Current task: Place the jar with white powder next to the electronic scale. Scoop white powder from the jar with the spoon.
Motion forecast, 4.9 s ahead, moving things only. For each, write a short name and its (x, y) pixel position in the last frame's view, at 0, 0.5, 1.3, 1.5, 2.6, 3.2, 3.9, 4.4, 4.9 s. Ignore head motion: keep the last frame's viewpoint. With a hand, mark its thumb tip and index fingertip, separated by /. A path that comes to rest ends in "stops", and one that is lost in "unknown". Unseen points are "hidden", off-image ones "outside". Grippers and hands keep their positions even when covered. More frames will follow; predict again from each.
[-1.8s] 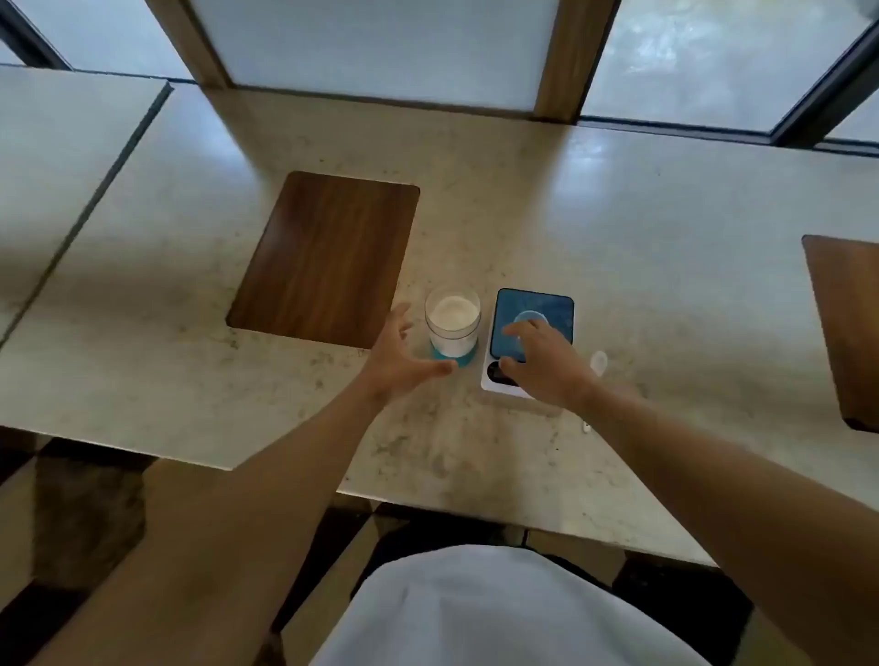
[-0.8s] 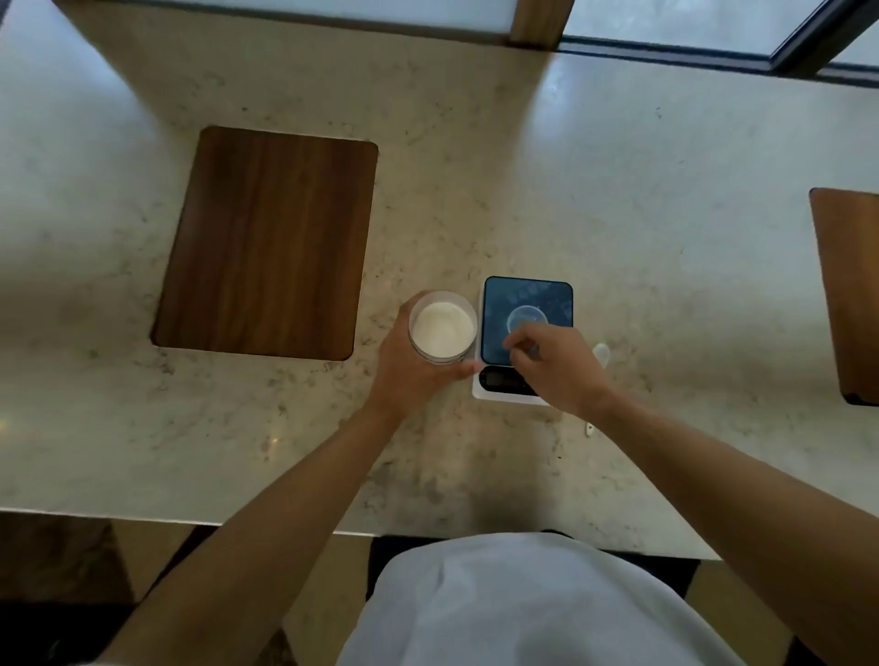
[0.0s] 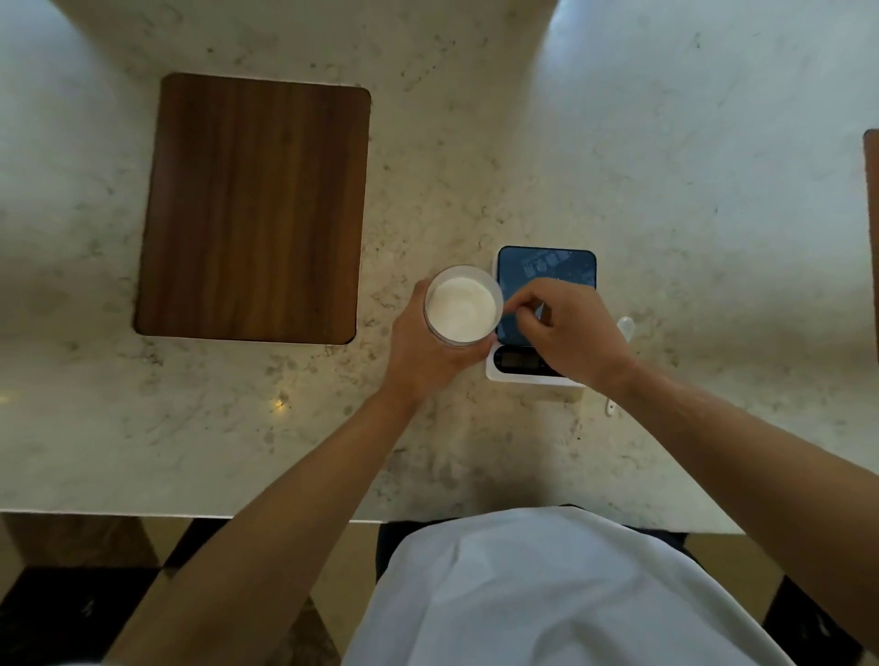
clear jar of white powder: (463, 306) (468, 317) (501, 357) (494, 359) (476, 341) (448, 331) (470, 350) (478, 353) (482, 353)
small white plastic spoon: (624, 338) (624, 338) (624, 338) (614, 360) (649, 276) (517, 300) (502, 324) (514, 344) (515, 345)
left hand: (496, 333)/(448, 267) (493, 352)/(453, 282) (520, 392)/(489, 320) (515, 398)/(484, 325) (502, 377)/(466, 304) (488, 368)/(434, 295) (492, 382)/(463, 312) (495, 387)/(470, 321) (498, 390)/(474, 324)
right hand: (524, 308)/(508, 312) (574, 322)/(565, 315) (617, 382)/(632, 397) (607, 389)/(621, 414) (654, 314)/(647, 328) (583, 308)/(584, 325) (555, 315)/(559, 339) (555, 329)/(558, 356) (550, 330)/(550, 356)

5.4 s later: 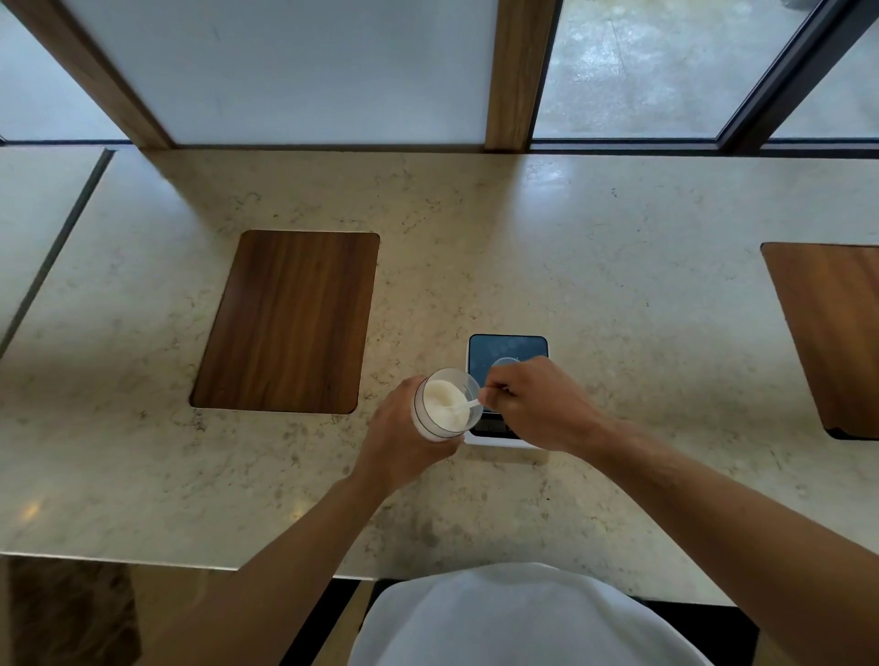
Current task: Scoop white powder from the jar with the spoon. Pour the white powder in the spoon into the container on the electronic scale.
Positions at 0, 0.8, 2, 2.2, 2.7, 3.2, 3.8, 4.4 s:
clear jar of white powder: (445, 405) (444, 396) stops
small white plastic spoon: (474, 402) (476, 388) (532, 358) (533, 367) stops
left hand: (457, 435)/(437, 383) (467, 428)/(439, 371) (460, 422)/(427, 368) (461, 421)/(431, 368) (455, 427)/(425, 372) stops
right hand: (485, 386)/(488, 408) (497, 367)/(499, 387) (568, 345)/(567, 369) (567, 357)/(567, 381) (565, 365)/(563, 386) (561, 364)/(560, 384) (557, 361)/(557, 382) (560, 359)/(561, 377)

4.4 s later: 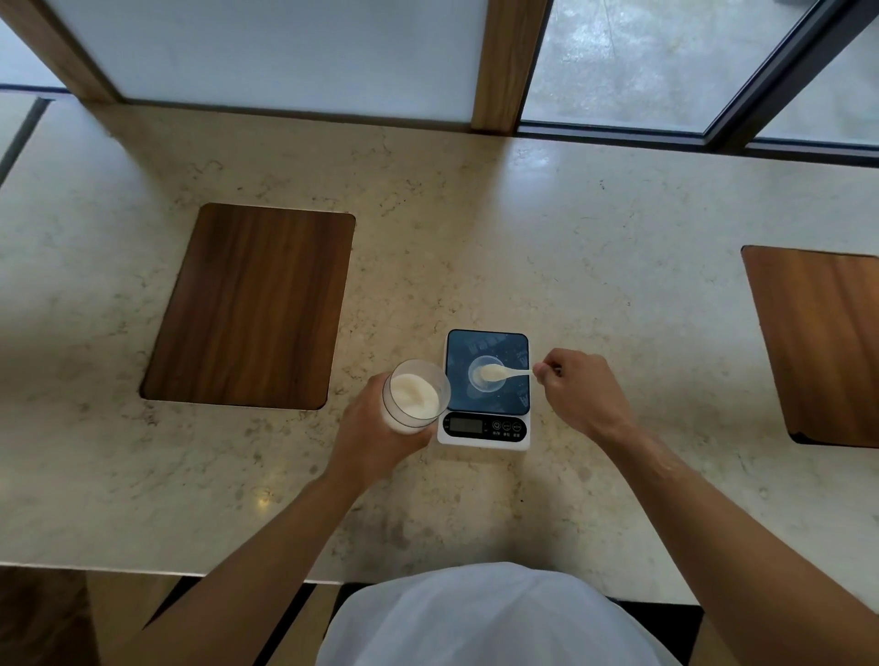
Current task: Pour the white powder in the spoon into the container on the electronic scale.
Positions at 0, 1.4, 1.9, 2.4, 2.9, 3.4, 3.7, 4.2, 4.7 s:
small white plastic spoon: (515, 372) (519, 365) (483, 357) (450, 383) (443, 396) (447, 399) (449, 396) (458, 381) (498, 365)
right hand: (541, 362)/(541, 379) (542, 362)/(547, 377) (521, 351)/(521, 373) (475, 372)/(478, 380) (460, 380)/(469, 401) (466, 381)/(473, 405) (471, 377)/(478, 407) (491, 363)/(486, 386) (534, 352)/(531, 378)

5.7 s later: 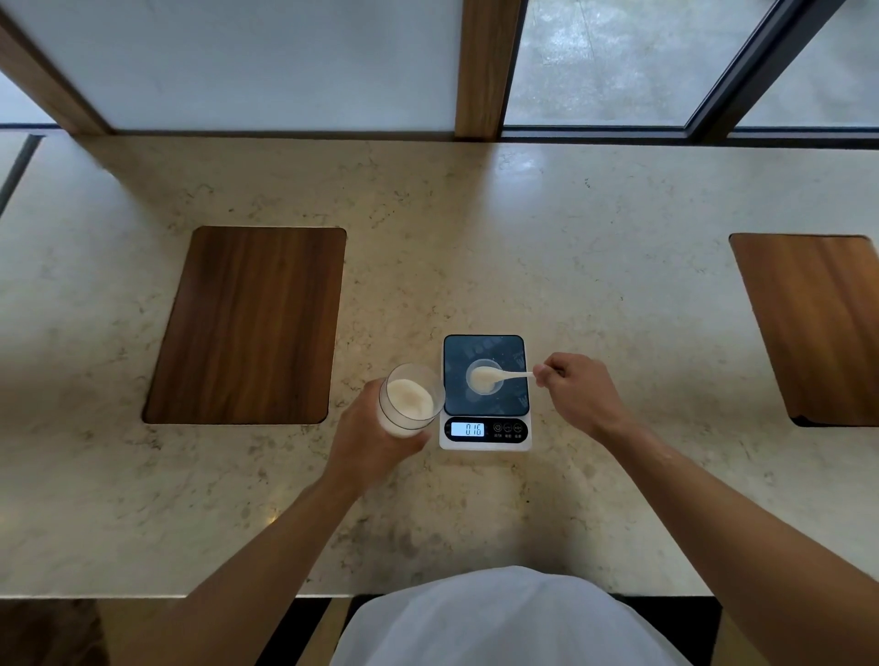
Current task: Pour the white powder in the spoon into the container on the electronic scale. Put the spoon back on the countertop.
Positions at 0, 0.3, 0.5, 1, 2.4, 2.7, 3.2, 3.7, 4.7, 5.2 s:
clear jar of white powder: (409, 401) (411, 401) (410, 400) (409, 395) (411, 397) (409, 398) (409, 395) (393, 398) (389, 411) (387, 410)
small white plastic spoon: (511, 375) (511, 372) (510, 371) (512, 369) (520, 366) (517, 361) (502, 369) (518, 366) (524, 369) (551, 393)
left hand: (433, 438)/(402, 382) (435, 436)/(405, 381) (435, 436)/(405, 381) (434, 431)/(402, 374) (438, 435)/(404, 379) (435, 433)/(401, 379) (438, 426)/(399, 370) (425, 424)/(381, 368) (423, 450)/(370, 385) (421, 453)/(366, 415)
right hand: (540, 363)/(538, 386) (538, 361)/(537, 384) (535, 361)/(535, 382) (535, 360)/(539, 377) (551, 369)/(545, 385) (542, 384)/(525, 395) (528, 390)/(510, 400) (526, 383)/(512, 388) (527, 387)/(516, 390) (554, 408)/(546, 407)

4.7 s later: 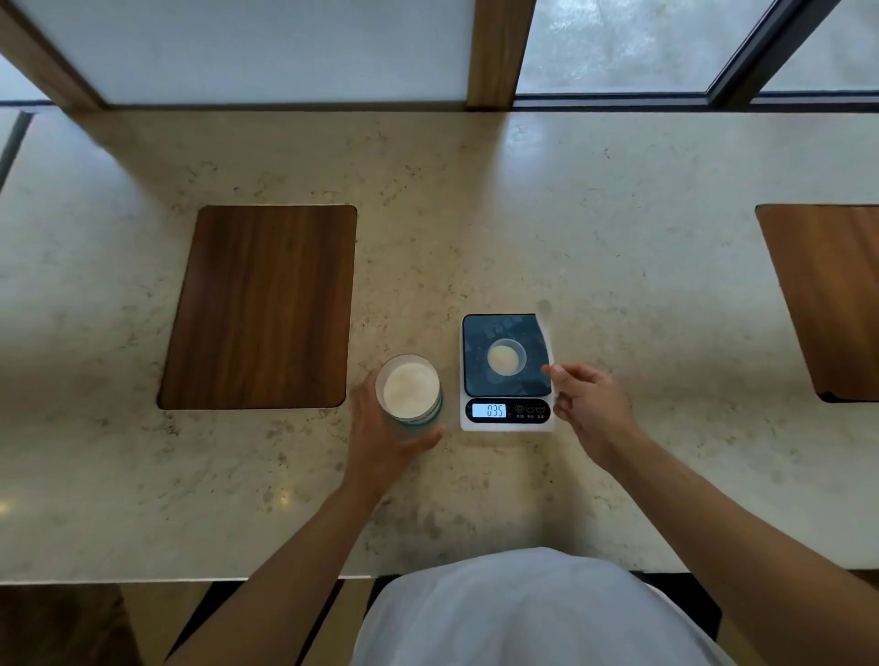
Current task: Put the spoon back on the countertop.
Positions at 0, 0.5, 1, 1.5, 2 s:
small white plastic spoon: (549, 349) (575, 373) (564, 364) (560, 371) (560, 372)
left hand: (447, 432)/(391, 367) (444, 435)/(389, 397) (446, 434)/(384, 386) stops
right hand: (553, 367)/(541, 370) (579, 388)/(570, 387) (569, 385)/(563, 387) (563, 397)/(558, 408) (558, 394)/(556, 408)

